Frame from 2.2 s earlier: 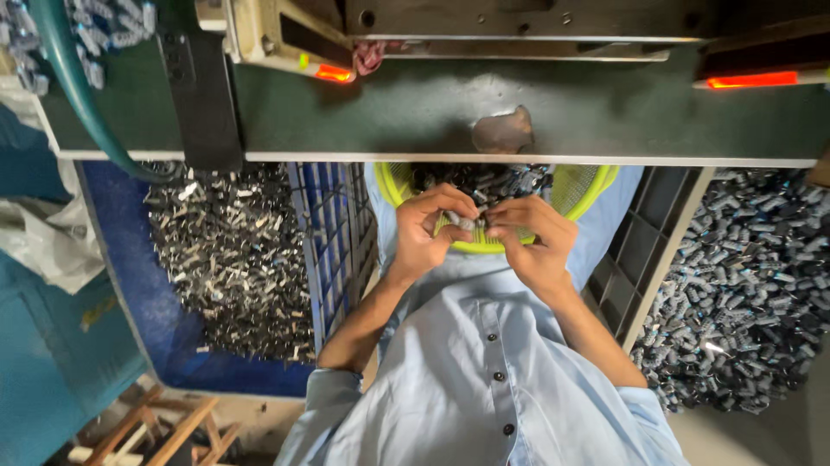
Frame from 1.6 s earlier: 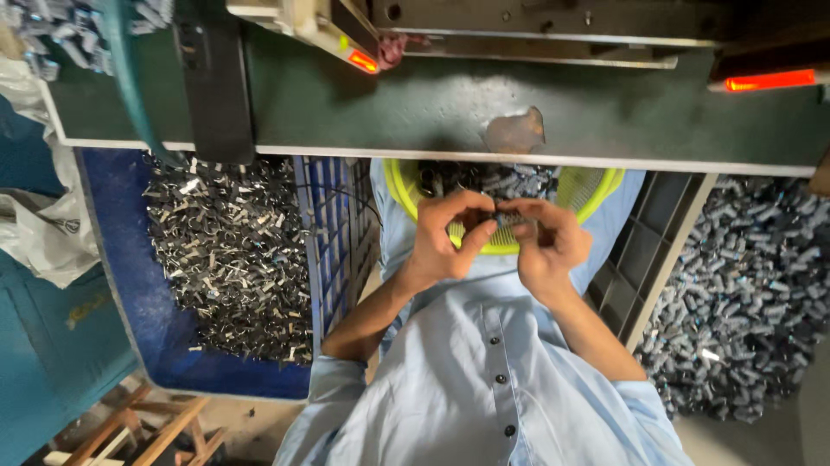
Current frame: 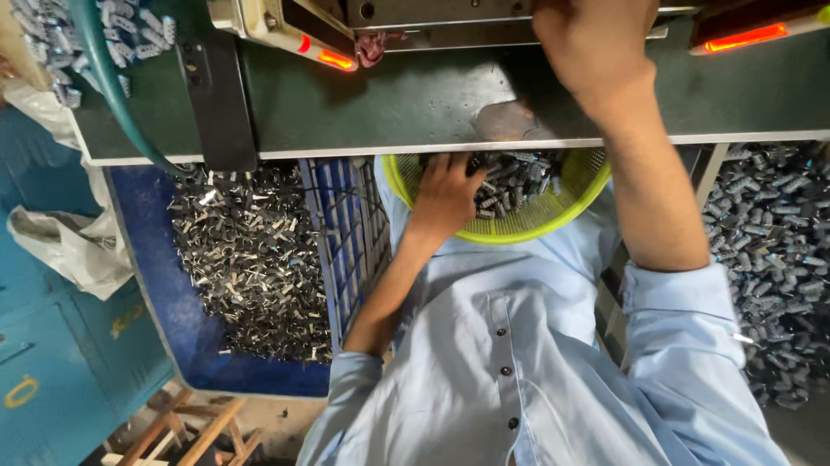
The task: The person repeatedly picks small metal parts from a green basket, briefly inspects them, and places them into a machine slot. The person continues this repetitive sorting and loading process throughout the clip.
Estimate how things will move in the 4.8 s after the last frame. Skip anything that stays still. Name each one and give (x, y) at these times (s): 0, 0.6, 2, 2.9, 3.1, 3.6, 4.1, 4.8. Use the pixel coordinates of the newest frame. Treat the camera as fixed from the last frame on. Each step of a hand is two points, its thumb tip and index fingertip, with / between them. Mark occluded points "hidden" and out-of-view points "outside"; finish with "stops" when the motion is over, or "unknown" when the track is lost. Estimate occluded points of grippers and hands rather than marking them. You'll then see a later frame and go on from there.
small grey and blue part: hidden hidden (456, 204) (493, 202) (487, 204) (573, 23) hidden hidden
small grey and blue part: hidden hidden hidden hidden hidden hidden (447, 214) (481, 203)
left hand: (471, 188)/(480, 174) (500, 231)/(498, 218) (437, 204)/(440, 196) (479, 205)/(471, 189) (475, 196)/(465, 183) (460, 200)/(465, 192) (417, 207)/(429, 201) (470, 209)/(463, 196)
right hand: (558, 14)/(550, 10) (522, 221)/(536, 212) unknown

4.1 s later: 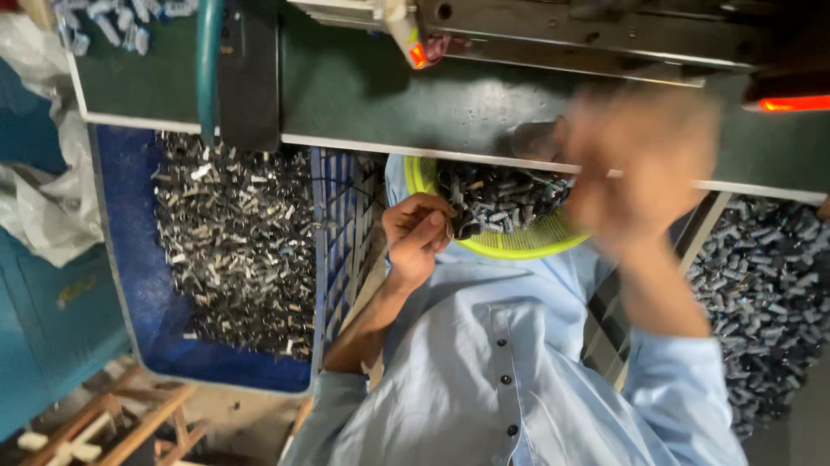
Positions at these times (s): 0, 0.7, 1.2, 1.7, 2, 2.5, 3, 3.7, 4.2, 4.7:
small grey and blue part: (464, 228) (502, 222) (528, 196) hidden hidden hidden hidden hidden hidden hidden
small grey and blue part: hidden hidden hidden (455, 229) (461, 227) (494, 216) (508, 204) (560, 103) outside hidden
left hand: (437, 217)/(447, 213) (495, 226)/(492, 213) (479, 222)/(480, 215) (469, 232)/(451, 218) (461, 235)/(445, 221) (492, 226)/(482, 198) (481, 234)/(492, 224) (479, 235)/(461, 219) (473, 233)/(456, 220) (483, 236)/(468, 223)
right hand: (585, 153)/(574, 136) (513, 220)/(520, 218) (525, 196)/(552, 195) unknown

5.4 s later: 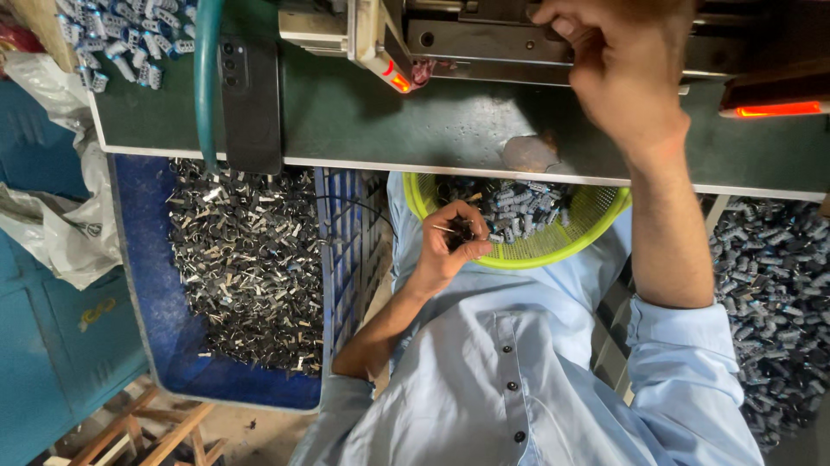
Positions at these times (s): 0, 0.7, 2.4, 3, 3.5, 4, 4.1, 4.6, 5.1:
small grey and blue part: (462, 229) (492, 234) hidden hidden hidden hidden hidden hidden hidden
small grey and blue part: hidden hidden hidden (520, 237) (572, 226) outside outside outside hidden
left hand: (492, 246)/(477, 233) (500, 243)/(483, 226) (545, 201)/(559, 177) (512, 234)/(520, 223) (497, 266)/(499, 257) (454, 253)/(470, 266) (457, 251)/(471, 266) (484, 217)/(490, 237) (499, 225)/(495, 209)
right hand: (590, 30)/(553, 25) (509, 240)/(505, 225) unknown

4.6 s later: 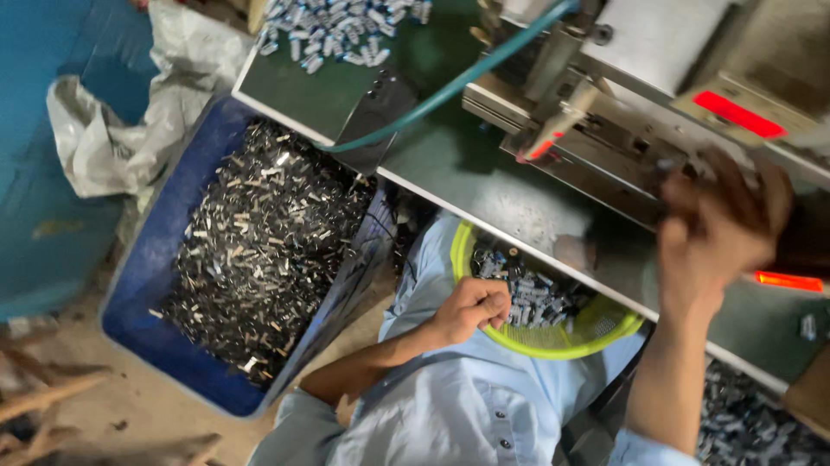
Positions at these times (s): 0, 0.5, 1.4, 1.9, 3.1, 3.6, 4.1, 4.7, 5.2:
small grey and blue part: hidden (516, 301) (708, 217) hidden hidden hidden hidden hidden hidden
small grey and blue part: hidden hidden hidden hidden hidden (536, 326) (543, 338) (650, 227) hidden
left hand: (503, 298)/(498, 318) (517, 309)/(518, 294) (464, 294)/(484, 278) (499, 308)/(499, 304) (500, 293)/(505, 258) (526, 324)/(537, 312) (527, 331)/(541, 326) (494, 302)/(498, 313) (486, 312)/(486, 297)
right hand: (679, 201)/(678, 195) (533, 312)/(531, 307) (696, 211)/(727, 222) (689, 182)/(688, 170) (526, 320)/(538, 295) (535, 344)/(545, 331) (540, 341)/(553, 343) (640, 243)/(665, 244) (659, 214)/(655, 203)

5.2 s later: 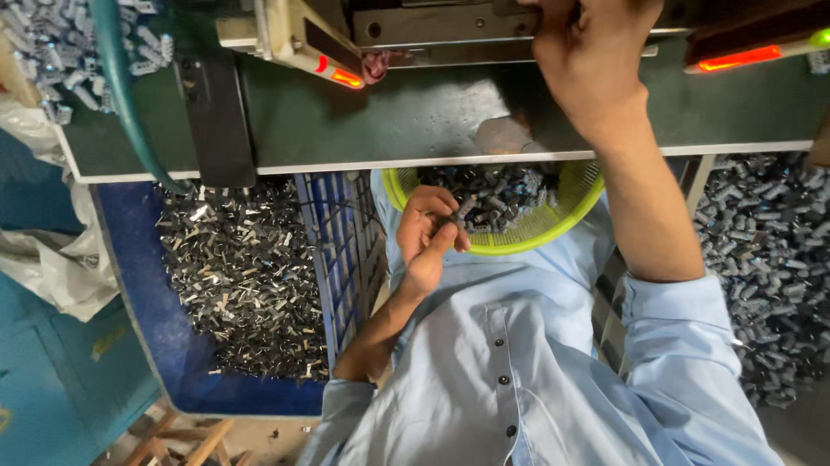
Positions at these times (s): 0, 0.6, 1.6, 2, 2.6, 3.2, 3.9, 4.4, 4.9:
small grey and blue part: (454, 220) (466, 220) (542, 168) hidden hidden hidden hidden hidden hidden
small grey and blue part: hidden hidden hidden hidden (498, 229) (510, 212) (543, 180) hidden hidden
left hand: (449, 229)/(443, 214) (458, 225)/(453, 213) (403, 275)/(412, 261) (477, 210)/(478, 198) (488, 229)/(503, 219) (500, 220)/(495, 202) (461, 206)/(460, 198) (429, 224)/(444, 228) (469, 229)/(459, 222)
right hand: (570, 12)/(556, 3) (564, 54)/(551, 54) (539, 157)/(567, 160) unknown

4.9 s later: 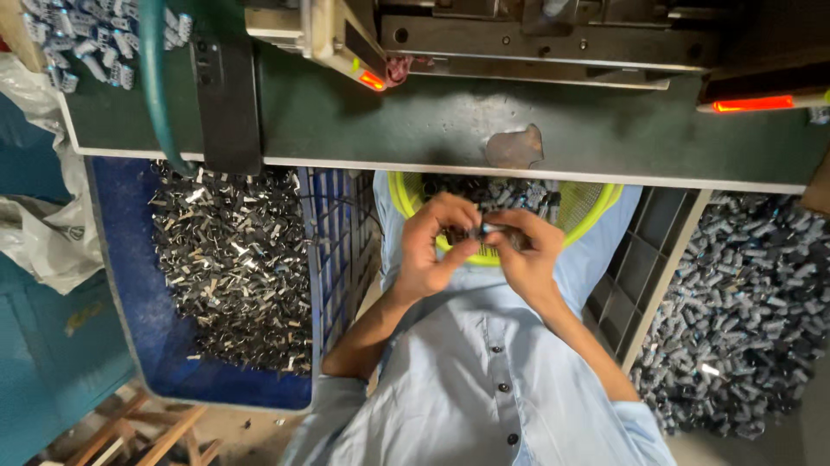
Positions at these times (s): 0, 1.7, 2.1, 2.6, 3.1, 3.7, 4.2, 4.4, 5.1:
small grey and blue part: hidden hidden (482, 244) (522, 239) (515, 228) (591, 63) hidden hidden hidden
small grey and blue part: hidden hidden hidden hidden hidden hidden hidden (486, 240) (509, 228)
left hand: (472, 241)/(462, 232) (518, 201)/(509, 184) (487, 250)/(487, 232) (507, 250)/(504, 230) (487, 253)/(506, 241) (470, 233)/(474, 232) (469, 234)/(470, 245) (476, 244)/(470, 228) (481, 252)/(479, 241)
right hand: (488, 228)/(491, 211) (579, 89)/(562, 74) (502, 241)/(504, 232) (538, 238)/(541, 234) (515, 233)/(533, 223) (601, 71)/(610, 69) (579, 83)/(562, 74) (500, 209)/(504, 193) (514, 219)/(534, 213)

